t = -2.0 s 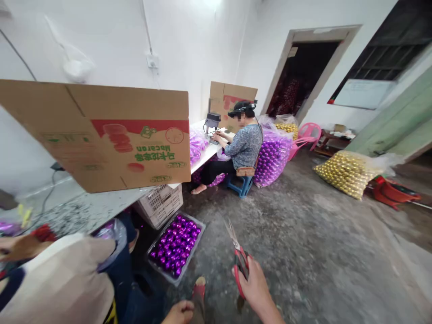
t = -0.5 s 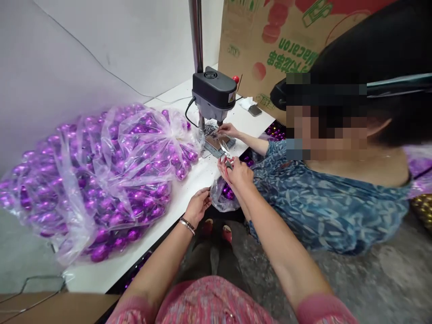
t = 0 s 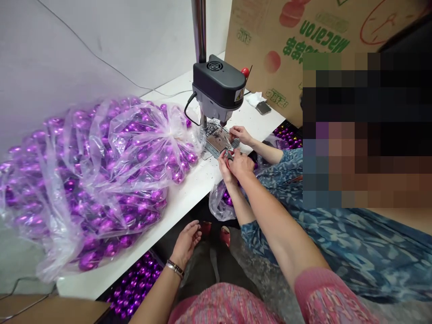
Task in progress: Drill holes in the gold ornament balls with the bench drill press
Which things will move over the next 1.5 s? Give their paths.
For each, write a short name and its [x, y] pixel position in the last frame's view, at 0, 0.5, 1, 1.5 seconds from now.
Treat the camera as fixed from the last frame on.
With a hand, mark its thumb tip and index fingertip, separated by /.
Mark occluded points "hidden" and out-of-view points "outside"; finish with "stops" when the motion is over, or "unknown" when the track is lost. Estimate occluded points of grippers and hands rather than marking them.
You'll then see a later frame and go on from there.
red-handled scissors: [229, 155] [230, 145] [229, 150] hidden

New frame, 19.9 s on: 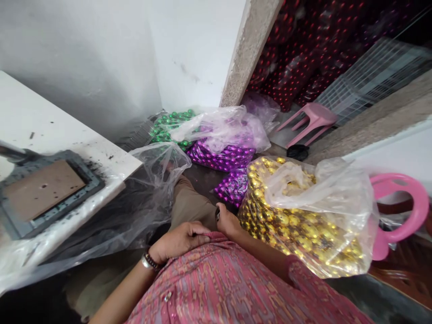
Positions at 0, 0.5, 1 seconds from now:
white power bank with black cable: [217, 214] [221, 218] [269, 241]
left hand: [213, 238]/[219, 241] [212, 237]/[217, 242] [219, 231]/[223, 232]
right hand: [212, 216]/[216, 206] [213, 224]/[218, 223] [280, 247]/[276, 248]

